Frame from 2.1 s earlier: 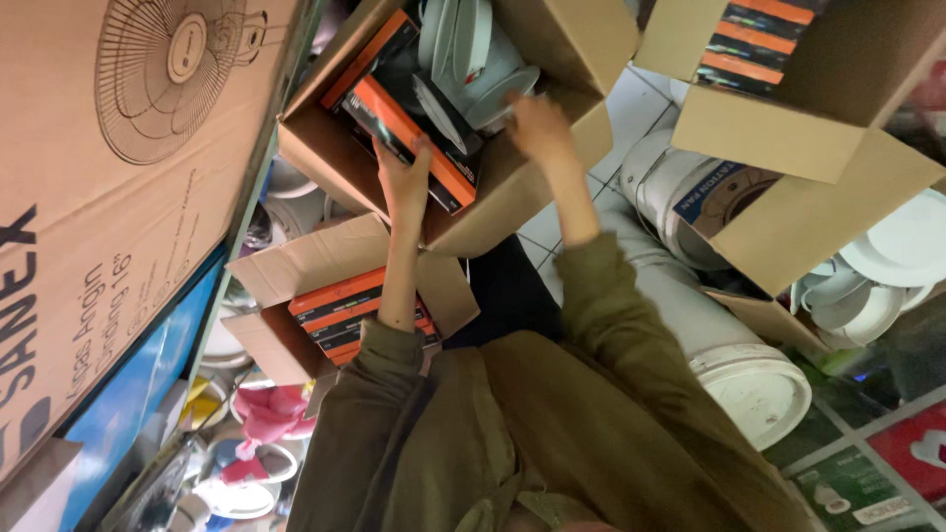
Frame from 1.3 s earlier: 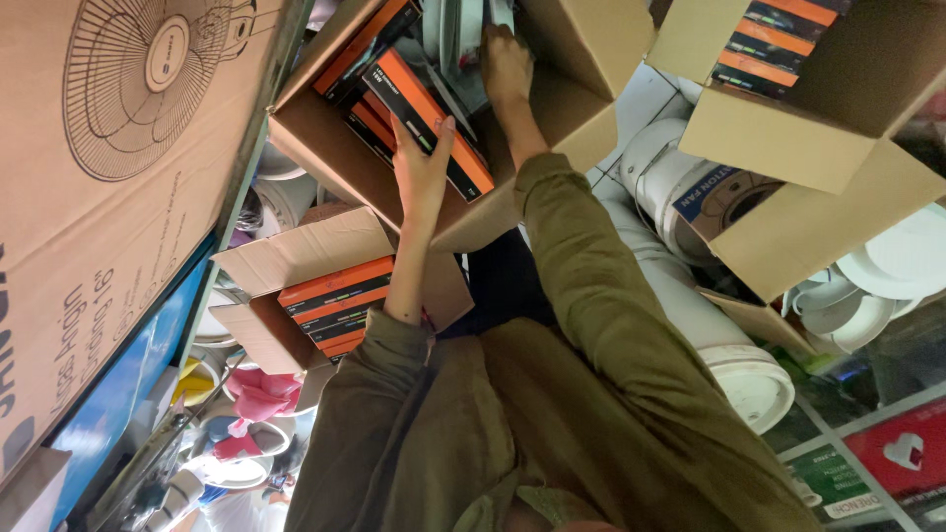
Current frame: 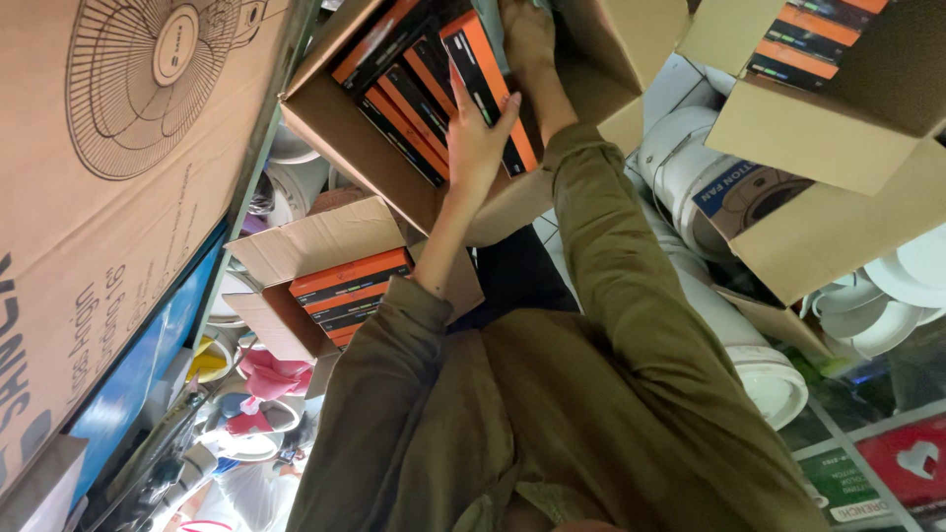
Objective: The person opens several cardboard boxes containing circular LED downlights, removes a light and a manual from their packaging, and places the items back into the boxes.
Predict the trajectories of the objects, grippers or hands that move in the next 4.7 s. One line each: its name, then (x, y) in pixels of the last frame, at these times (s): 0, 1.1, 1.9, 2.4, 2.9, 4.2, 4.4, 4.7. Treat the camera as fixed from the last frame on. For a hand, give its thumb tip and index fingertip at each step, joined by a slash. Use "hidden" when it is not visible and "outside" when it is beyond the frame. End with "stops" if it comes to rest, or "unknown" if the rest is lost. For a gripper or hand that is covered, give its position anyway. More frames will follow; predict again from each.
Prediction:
closed black and orange downlight box: (488, 92) (432, 111) (446, 80) (587, 77) stops
round white LED downlight with red clips: (497, 27) (505, 55) (603, 113) (612, 169) (625, 408) outside outside outside
left hand: (516, 96)/(447, 58) (448, 108)/(404, 90) (454, 72)/(422, 29) (489, 124)/(507, 96) (547, 383)/(549, 342) unknown
right hand: (515, 23)/(504, 1) (519, 41)/(527, 33) (633, 156)/(652, 167) (665, 211)/(691, 222) (696, 391)/(657, 370) outside outside outside

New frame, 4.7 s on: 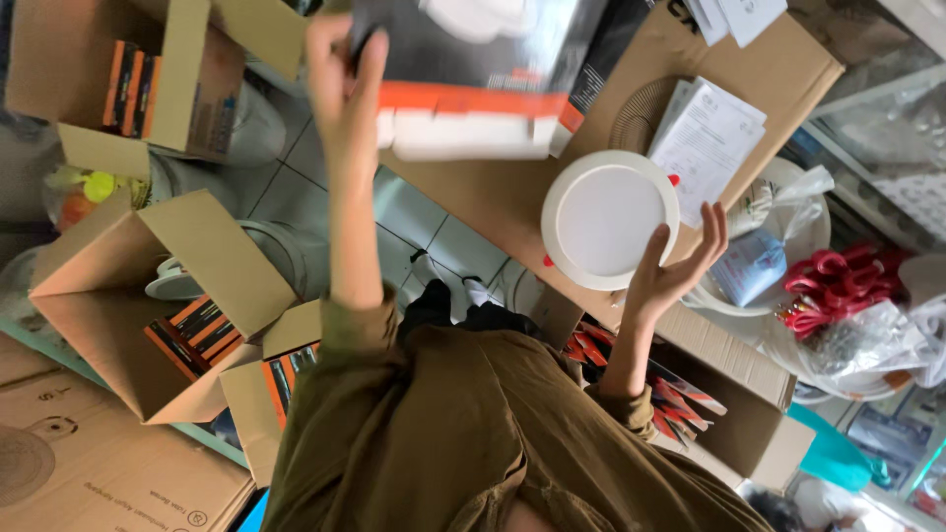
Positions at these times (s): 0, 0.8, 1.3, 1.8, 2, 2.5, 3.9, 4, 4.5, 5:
round white LED downlight with red clips: (610, 219) (517, 285) stops
black and orange 18W downlight box with open flaps: (470, 62) (345, 260) (341, 308) (361, 319) (337, 327) (315, 328) (257, 364) (259, 364) (260, 368) (272, 374)
left hand: (380, 59)/(361, 49) (242, 327)/(204, 308) (259, 352)/(162, 330) (315, 376)/(238, 350) (306, 380)/(226, 357) (287, 400)/(228, 368) (168, 479)/(192, 418) (166, 480)/(190, 419) (181, 457)/(226, 405) (220, 429)/(171, 429)
right hand: (664, 223)/(706, 206) (434, 275)/(439, 270) (425, 293)/(453, 212) (445, 283)/(442, 214) (424, 300)/(405, 214) (383, 289)/(396, 283) (369, 305)/(367, 265) (368, 307)/(373, 263) (336, 332)/(354, 287) (341, 327)/(352, 272)

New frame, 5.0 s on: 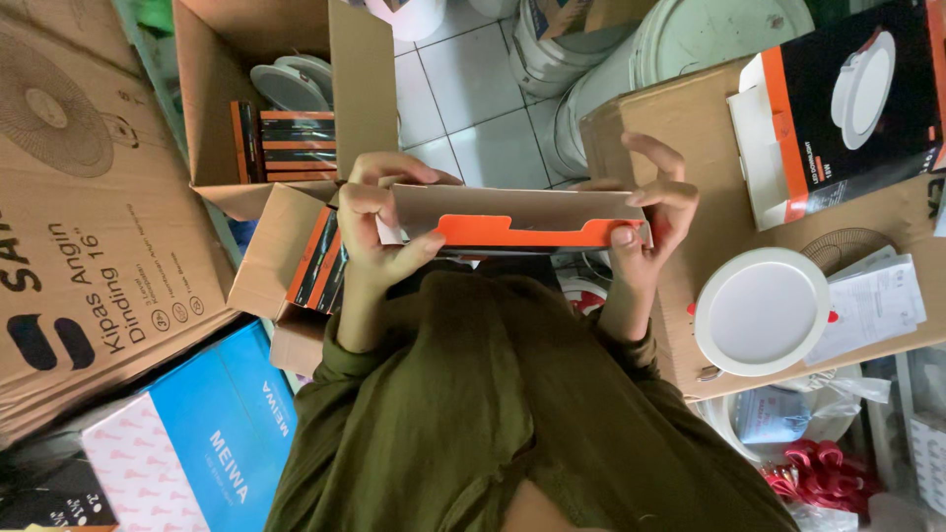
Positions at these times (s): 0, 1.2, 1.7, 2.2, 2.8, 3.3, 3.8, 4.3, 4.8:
black and orange 18W downlight box with open flaps: (517, 225) (528, 239) (520, 231) (525, 238) (510, 250) (497, 252) (514, 235) (519, 220) (512, 215)
left hand: (442, 239)/(391, 204) (435, 238)/(390, 237) (477, 307)/(475, 279) (501, 322)/(481, 283) (480, 308)/(501, 301) (465, 327)/(471, 307) (404, 296)/(411, 242) (417, 267)/(409, 226) (461, 294)/(441, 262)
right hand: (621, 232)/(643, 187) (716, 263)/(646, 223) (656, 206)/(635, 197) (641, 192)/(622, 189) (630, 182)/(601, 192) (589, 237)/(590, 212) (625, 237)/(637, 211) (633, 226)/(672, 213) (627, 281)/(654, 229)

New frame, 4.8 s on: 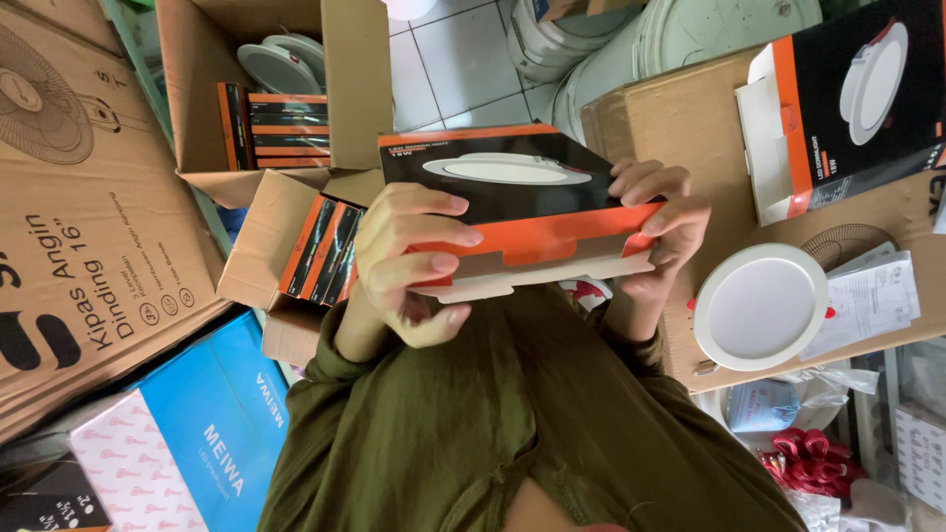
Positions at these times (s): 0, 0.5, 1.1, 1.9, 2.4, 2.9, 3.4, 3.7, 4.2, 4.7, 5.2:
black and orange 18W downlight box with open flaps: (514, 204) (512, 194) (512, 190) (493, 193) (493, 126) (526, 162) (527, 162) (526, 165) (481, 157) (515, 169) (486, 165)
left hand: (460, 285)/(442, 252) (437, 235)/(403, 255) (438, 220)/(402, 237) (390, 255)/(397, 168) (364, 134)/(368, 75) (450, 232)/(428, 108) (430, 258)/(412, 153) (416, 251)/(425, 140) (311, 161)/(355, 89) (444, 179)/(422, 157) (453, 194)/(427, 180)
right hand: (629, 273)/(658, 221) (602, 224)/(656, 212) (604, 217)/(639, 205) (544, 233)/(566, 178) (544, 241)/(554, 248) (607, 213)/(627, 190) (667, 263)/(633, 173) (640, 294)/(655, 170) (611, 296)/(585, 194) (675, 170)/(637, 142) (578, 237)/(568, 225)

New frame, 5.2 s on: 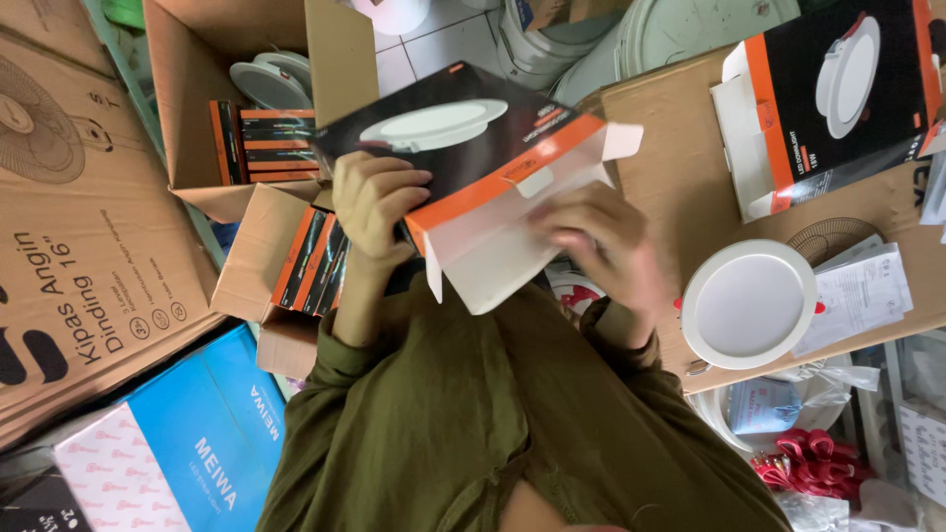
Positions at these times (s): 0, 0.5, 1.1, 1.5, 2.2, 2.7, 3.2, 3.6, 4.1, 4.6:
round white LED downlight with red clips: (748, 303) (748, 303) (748, 303) (748, 303) (759, 302) (772, 284) (628, 231) (616, 210) (570, 194) (554, 205)
black and orange 18W downlight box with open flaps: (473, 170) (498, 201) (507, 189) (543, 203) (622, 270) (613, 226) (542, 215) (546, 225) (556, 207) (580, 220)
left hand: (442, 198)/(415, 185) (434, 193)/(400, 176) (457, 241)/(464, 177) (495, 236)/(498, 177) (567, 264)/(588, 202) (547, 228)/(577, 159) (508, 219)/(516, 139) (513, 203)/(521, 136) (519, 205)/(523, 138) (514, 216)/(521, 151)
right hand: (566, 238)/(555, 226) (505, 258)/(524, 191) (527, 224)/(558, 218) (543, 231)/(569, 228) (771, 319)/(859, 335) (825, 343)/(887, 355) (691, 274)/(706, 278) (663, 218)/(696, 180) (592, 208)/(600, 167) (587, 249)/(582, 220)

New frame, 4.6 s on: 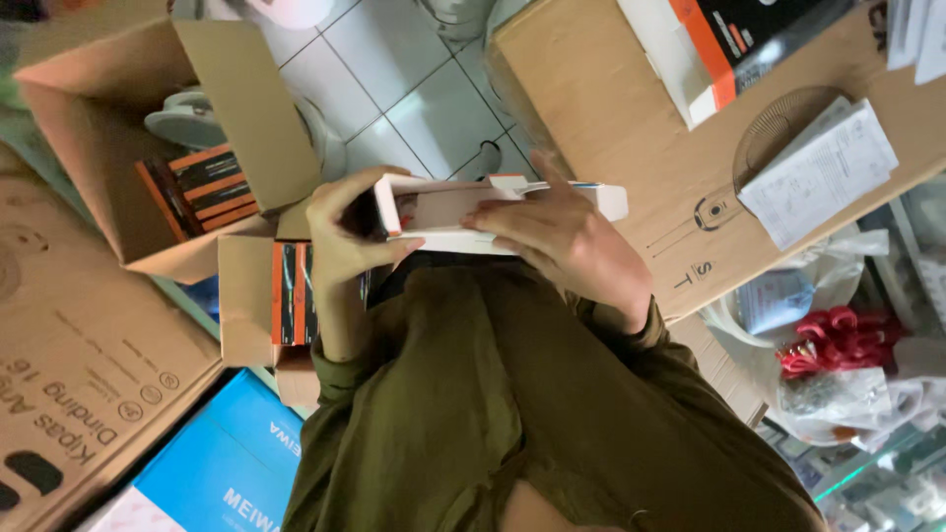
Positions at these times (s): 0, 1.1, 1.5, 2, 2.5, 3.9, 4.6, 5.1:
round white LED downlight with red clips: (458, 208) (540, 197) (533, 196) (524, 191) (517, 192) (404, 207) (411, 202) (403, 204)
black and orange 18W downlight box with open flaps: (480, 217) (555, 210) (551, 209) (545, 204) (536, 205) (422, 209) (414, 214) (408, 215)
white paper instruction manual: (820, 174) (826, 159) (832, 156) (803, 137) (849, 139) (602, 219) (480, 217) (437, 220)
left hand: (420, 236)/(401, 174) (483, 216)/(475, 148) (479, 214)/(469, 147) (470, 216)/(459, 147) (467, 220)/(457, 151) (364, 250)/(331, 182) (372, 247)/(340, 182) (364, 251)/(330, 186)
right hand: (496, 243)/(476, 221) (770, 185)/(774, 182) (764, 187)/(775, 187) (785, 183)/(812, 180) (843, 174)/(871, 182) (628, 182)/(642, 168) (531, 188)/(506, 182) (464, 220)/(444, 207)

